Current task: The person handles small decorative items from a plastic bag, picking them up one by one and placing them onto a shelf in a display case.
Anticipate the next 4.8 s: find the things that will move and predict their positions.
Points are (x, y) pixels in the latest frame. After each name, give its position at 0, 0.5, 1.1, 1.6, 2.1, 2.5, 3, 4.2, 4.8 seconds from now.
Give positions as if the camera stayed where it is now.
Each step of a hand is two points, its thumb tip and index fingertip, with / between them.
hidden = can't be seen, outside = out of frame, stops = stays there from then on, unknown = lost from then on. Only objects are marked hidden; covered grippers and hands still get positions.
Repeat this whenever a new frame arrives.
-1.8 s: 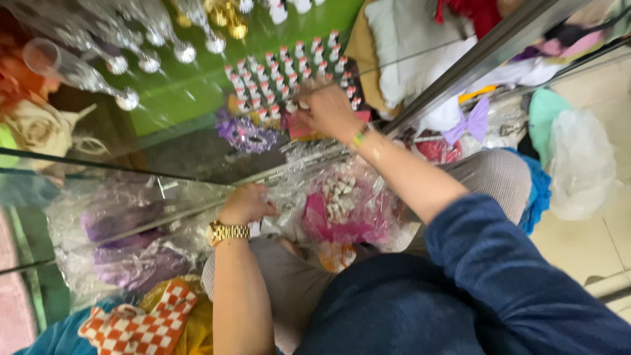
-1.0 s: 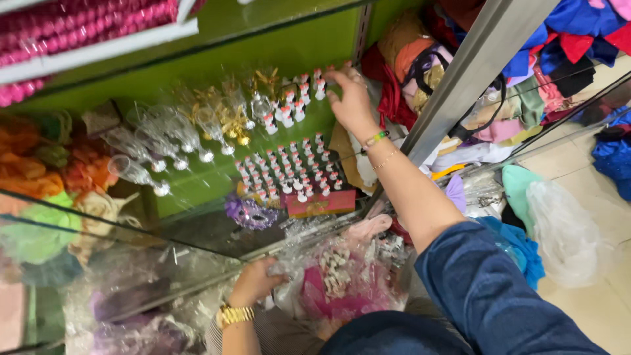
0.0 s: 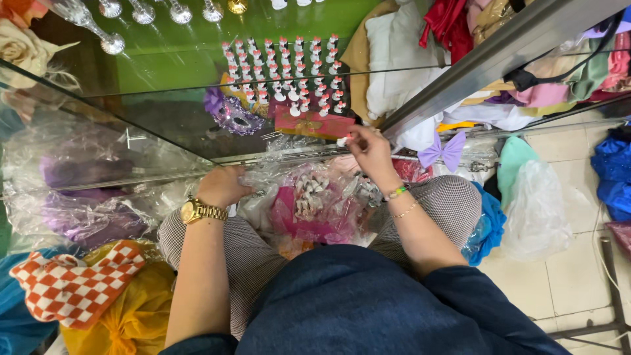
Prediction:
small white figurine with red top: (345, 140) (287, 113) (278, 102) stops
left hand: (253, 190)/(245, 177) (256, 200)/(248, 181) stops
right hand: (346, 145)/(345, 132) (290, 116)/(285, 105) (281, 107)/(280, 95) (304, 89)/(300, 81) (297, 112)/(296, 104) (294, 111)/(292, 95) (362, 7)/(346, 9) outside outside

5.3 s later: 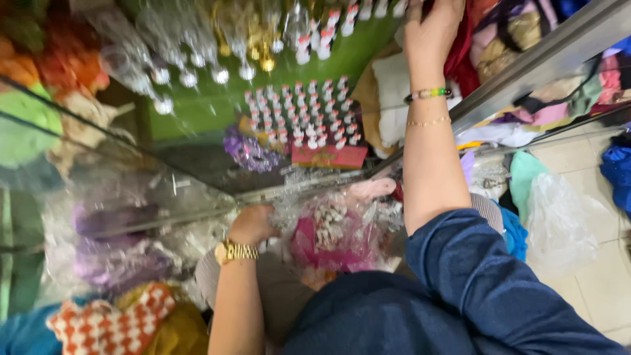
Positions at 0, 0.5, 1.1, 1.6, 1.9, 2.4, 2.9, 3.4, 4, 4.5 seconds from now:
small white figurine with red top: hidden hidden (315, 113) (282, 141) (279, 142) (281, 143) (286, 149) stops
small clear plastic bag: (282, 219) (279, 219) (253, 202) (243, 201) (244, 198) (246, 199) (299, 205) (317, 222) (331, 240) (323, 226)
left hand: (282, 237)/(275, 217) (284, 231)/(271, 222) (267, 223)/(256, 194) (252, 215)/(228, 188) (252, 214)/(247, 197) (257, 212)/(247, 187) (308, 213)/(301, 186) (300, 214)/(300, 200) (318, 233)/(329, 219) (312, 229)/(318, 213)
right hand: outside (362, 89)/(362, 82) (332, 102)/(326, 98) (283, 150)/(284, 142) (280, 148)/(282, 141) (278, 153)/(282, 137) (316, 221)/(310, 198) (344, 234)/(335, 217) (350, 244)/(346, 260) (331, 238)/(333, 237)

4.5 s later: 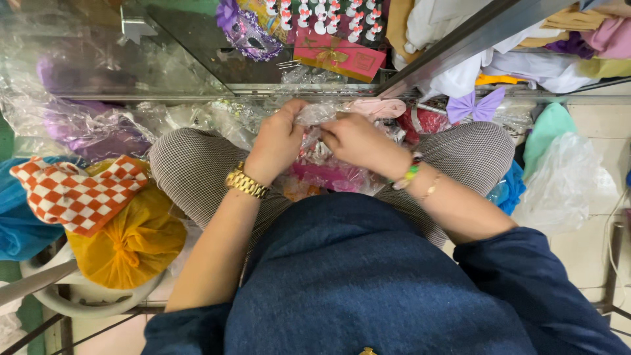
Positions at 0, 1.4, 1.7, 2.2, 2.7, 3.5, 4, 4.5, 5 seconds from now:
small clear plastic bag: (314, 123) (304, 125) (304, 125) (322, 126) (304, 138) (298, 123) (316, 127) (301, 120) (293, 112)
small black and white figurine: hidden hidden hidden hidden hidden hidden (328, 128) (303, 115) (303, 109)
left hand: (300, 125)/(311, 108) (309, 117)/(311, 123) (297, 112)/(295, 115) (319, 128)/(319, 133) (290, 123)/(301, 122) (286, 112)/(292, 99) (305, 111)/(299, 113) (302, 118)/(294, 108) (294, 100)/(292, 99)
right hand: (320, 139)/(323, 139) (323, 102)/(317, 103) (311, 135)/(317, 134) (322, 118)/(327, 117) (330, 136)/(336, 126) (338, 120)/(326, 98) (322, 116)/(323, 110) (319, 112)/(318, 112) (315, 106)/(310, 108)

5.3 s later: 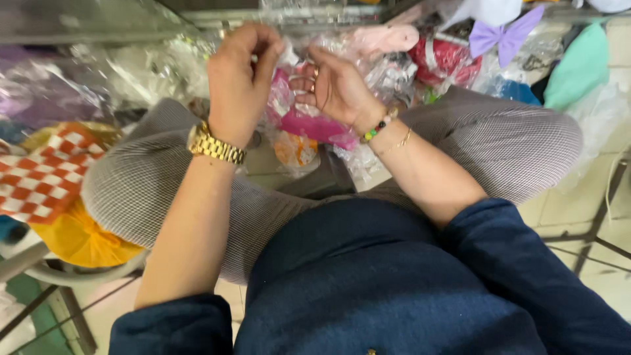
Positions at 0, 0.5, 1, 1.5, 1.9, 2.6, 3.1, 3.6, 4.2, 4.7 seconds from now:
small clear plastic bag: (284, 57) (246, 88) (180, 83) (176, 81) (219, 78) (283, 24) (299, 18) (284, 17) (278, 32) (277, 19)
small black and white figurine: (308, 73) (302, 108) hidden hidden hidden (300, 19) (309, 14) (293, 10) (306, 62) (306, 60)
clear and pink bag of figurines: (308, 110) (308, 110) (308, 110) (308, 110) (297, 99) (313, 99) stops
left hand: (278, 42)/(278, 46) (224, 37)/(217, 62) (211, 63)/(166, 43) (144, 53)/(150, 40) (212, 60)/(210, 67) (284, 27)/(271, 3) (297, 12)/outside outside outside outside
right hand: (311, 52)/(306, 58) (291, 101)/(289, 94) (318, 158)/(315, 162) (280, 112)/(264, 108) (275, 92)/(269, 80) (319, 35)/(317, 21) (333, 23)/(333, 14) outside outside/(282, 19) (301, 2)/(284, 11)

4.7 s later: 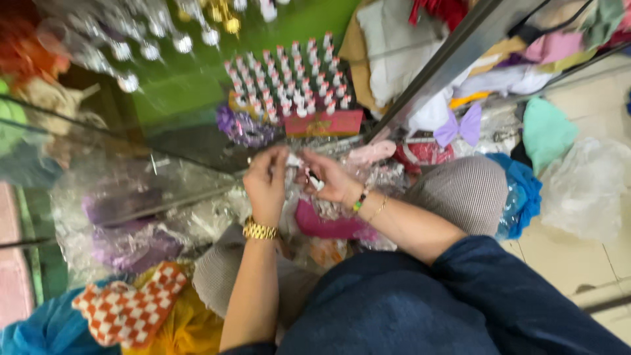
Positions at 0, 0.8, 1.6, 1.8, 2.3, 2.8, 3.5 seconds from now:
small clear plastic bag: (292, 164) (283, 165) (294, 176) (321, 185) hidden hidden hidden
small black and white figurine: (314, 180) (317, 178) (306, 134) hidden hidden hidden (199, 79)
small white figurine with red top: (294, 160) (289, 159) (273, 119) (221, 98) (221, 73) hidden hidden
left hand: (285, 154)/(285, 149) (285, 158)/(271, 157) (297, 187)/(296, 171) (314, 202)/(321, 189) (321, 209)/(328, 195) (310, 203)/(320, 198) (311, 209)/(319, 198)
right hand: (304, 151)/(296, 158) (302, 158)/(295, 155) (291, 117)/(290, 116) (236, 84)/(244, 91) (222, 63)/(223, 61) (205, 71)/(203, 77) (206, 87)/(211, 72)

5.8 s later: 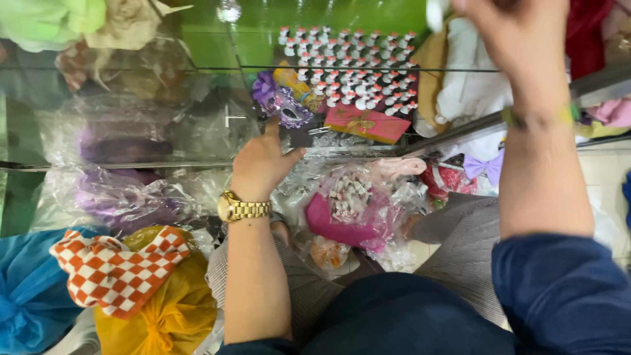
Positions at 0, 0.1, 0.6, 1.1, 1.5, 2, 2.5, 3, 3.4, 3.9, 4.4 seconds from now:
small white figurine with red top: (332, 99) (332, 99) (332, 99) (332, 99) (332, 99) (332, 99) (341, 95) (284, 50) (270, 34) stops
small white figurine with red top: hidden (407, 91) (335, 151) (288, 57) (289, 60) (289, 60) (289, 60) hidden hidden hidden hidden
left hand: (304, 152)/(279, 125) (305, 150)/(272, 116) (298, 144)/(268, 109) (300, 145)/(265, 101) (302, 146)/(261, 99) (304, 148)/(277, 127) (312, 158)/(293, 127) (321, 165)/(305, 133) (330, 170)/(316, 136) (330, 172)/(318, 139) (324, 168)/(308, 132)

